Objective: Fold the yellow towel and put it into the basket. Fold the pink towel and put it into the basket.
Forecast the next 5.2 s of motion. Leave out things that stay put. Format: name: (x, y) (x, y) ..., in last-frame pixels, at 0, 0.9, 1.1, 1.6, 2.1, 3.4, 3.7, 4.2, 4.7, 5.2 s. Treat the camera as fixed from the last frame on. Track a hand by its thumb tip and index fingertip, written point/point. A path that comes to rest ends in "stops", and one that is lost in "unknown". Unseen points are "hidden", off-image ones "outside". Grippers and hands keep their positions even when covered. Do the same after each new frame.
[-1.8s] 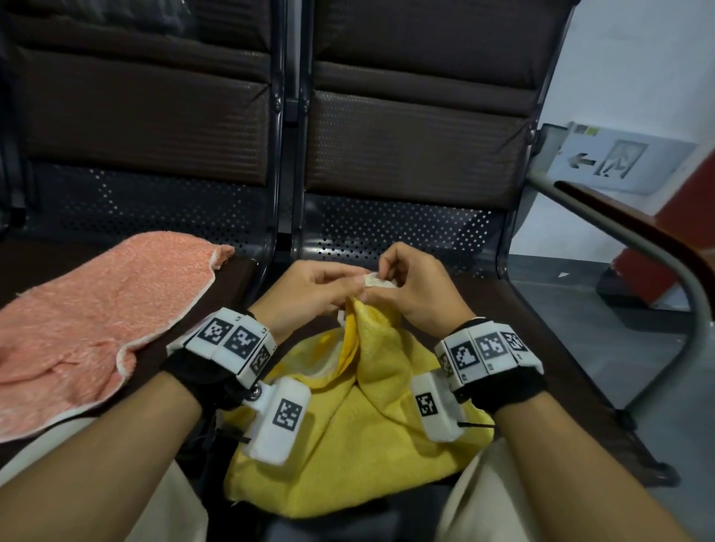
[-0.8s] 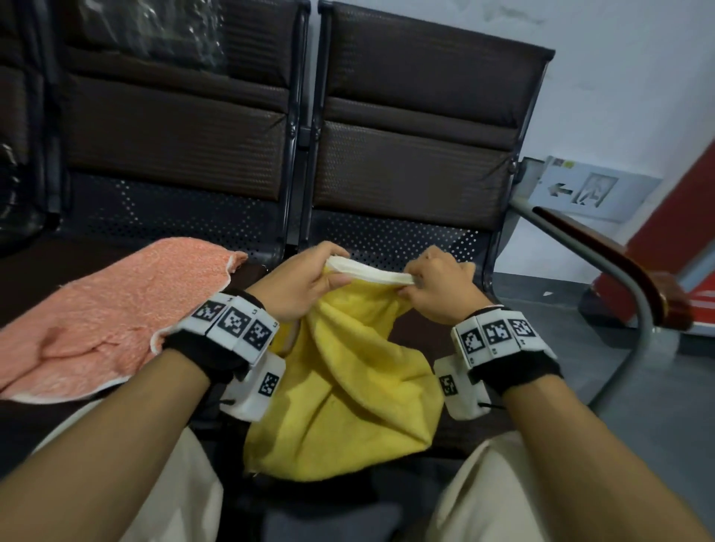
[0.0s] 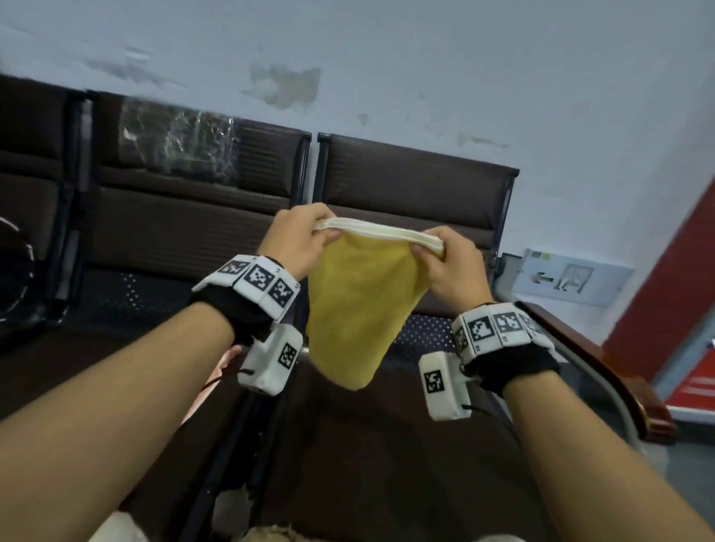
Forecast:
yellow towel: (363, 296) (357, 487) (355, 469) (352, 478) (359, 499) outside outside outside outside outside
left hand: (340, 232)/(339, 232) (318, 421)/(327, 410) (315, 412)/(326, 403) (340, 455)/(347, 448) (329, 501)/(333, 479) outside/(483, 472) outside outside outside (494, 485)/(502, 478)
right hand: (413, 247)/(414, 245) (393, 478)/(407, 466) (391, 451)/(400, 447) (382, 538)/(370, 480) (379, 524)/(382, 481) (506, 483)/(524, 460) outside outside outside (521, 512)/(527, 513)

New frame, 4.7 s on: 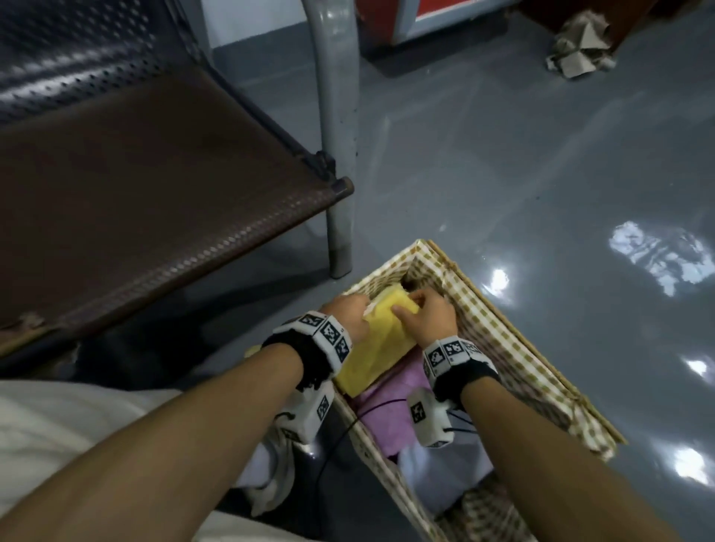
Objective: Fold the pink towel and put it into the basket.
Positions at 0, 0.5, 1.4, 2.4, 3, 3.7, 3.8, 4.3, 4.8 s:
yellow towel: (378, 339) (335, 393) hidden hidden hidden hidden hidden hidden hidden
left hand: (364, 320)/(368, 304) outside outside outside outside outside outside outside outside
right hand: (393, 305)/(410, 297) (122, 149)/(142, 148) outside outside outside/(22, 203) outside outside (25, 300)/(61, 259) outside

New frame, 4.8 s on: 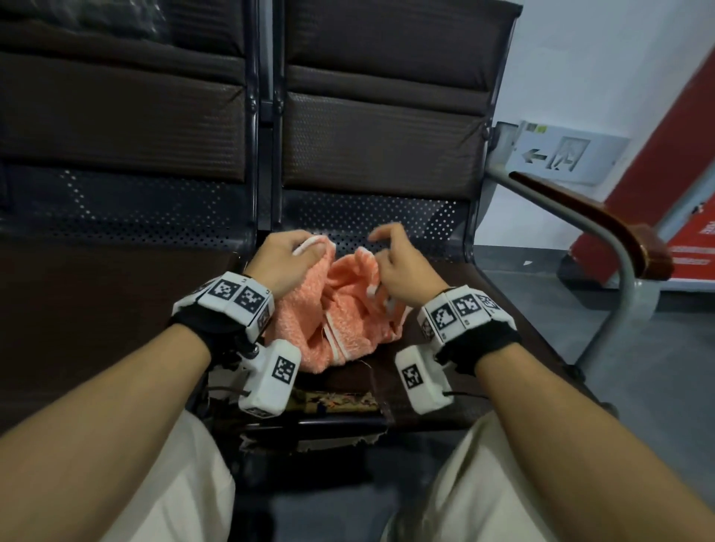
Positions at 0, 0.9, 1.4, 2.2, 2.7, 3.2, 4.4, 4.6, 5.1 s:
pink towel: (338, 307) (328, 286) (331, 296) (330, 304) (311, 306) (310, 315) (351, 280) (345, 306) (335, 342)
left hand: (323, 242)/(327, 246) (296, 204)/(281, 228) (297, 220)/(305, 218) (330, 237)/(343, 233) (197, 203)/(209, 212) (205, 222)/(216, 234) (228, 149)/(237, 136) (282, 192)/(290, 183) (326, 245)/(329, 239)
right hand: (377, 254)/(367, 242) (370, 221)/(368, 219) (347, 257)/(351, 259) (335, 236)/(342, 244) (390, 329)/(415, 321) (413, 282)/(416, 283) (455, 183)/(453, 181) (413, 213)/(409, 208) (354, 252)/(349, 252)

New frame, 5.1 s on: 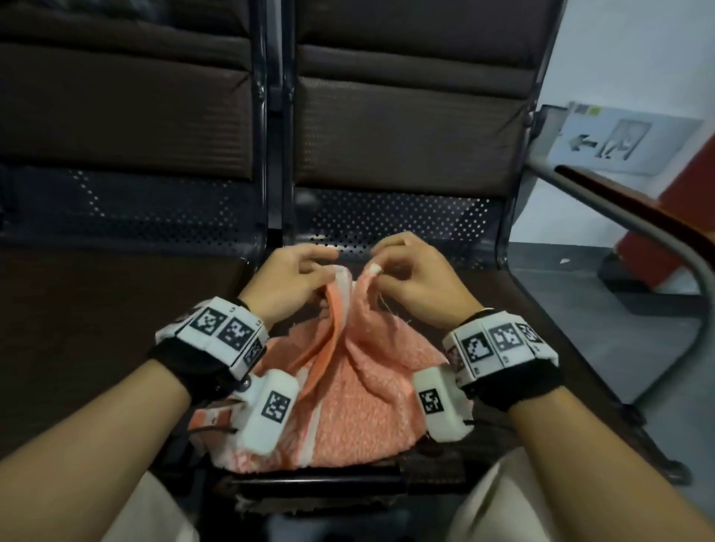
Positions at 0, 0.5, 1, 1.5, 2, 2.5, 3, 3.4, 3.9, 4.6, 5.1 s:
pink towel: (346, 386) (346, 382) (352, 385) (358, 398) (374, 272) (390, 200) (395, 431) (386, 359) (376, 361) (376, 382) (354, 361)
left hand: (337, 268)/(342, 259) (349, 272)/(359, 272) (332, 289)/(346, 295) (302, 308)/(327, 286) (270, 84)/(294, 87) (304, 121)/(334, 110) (357, 410)/(347, 373) (339, 331)/(343, 315) (334, 352)/(312, 317) (335, 388)/(333, 376) (320, 343)/(324, 337)
right hand: (370, 277)/(365, 278) (346, 284)/(362, 281) (392, 332)/(374, 293) (422, 312)/(429, 308) (447, 98)/(437, 84) (462, 170)/(461, 161) (441, 402)/(442, 390) (419, 375)/(428, 329) (410, 362)/(417, 327) (402, 401)/(398, 359) (389, 332)/(406, 315)

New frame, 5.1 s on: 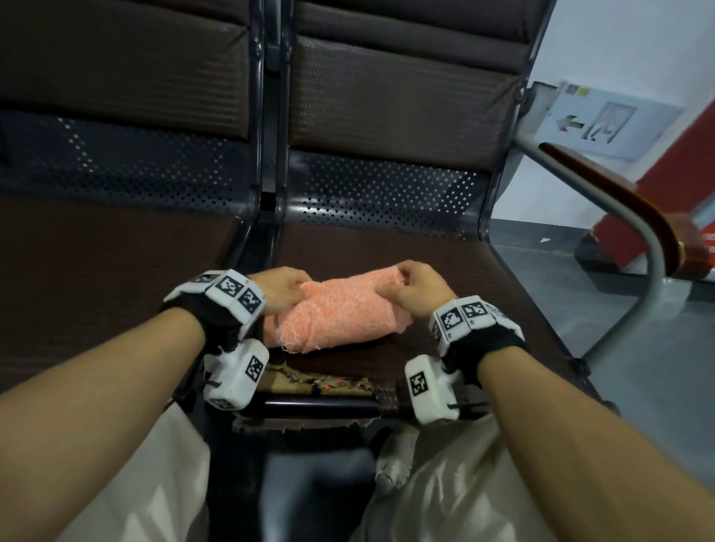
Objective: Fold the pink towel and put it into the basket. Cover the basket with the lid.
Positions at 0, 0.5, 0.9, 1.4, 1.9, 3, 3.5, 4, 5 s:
pink towel: (341, 310) (336, 318) (355, 259) (591, 337) outside outside stops
left hand: (311, 292)/(314, 289) (308, 295)/(313, 292) (364, 295)/(350, 172) (593, 349)/(597, 321) outside outside (686, 477)/(689, 491) (696, 506)/(669, 507) outside
right hand: (373, 285)/(390, 272) (363, 285)/(382, 298) (374, 251)/(390, 198) (693, 333)/(688, 264) outside outside outside outside outside

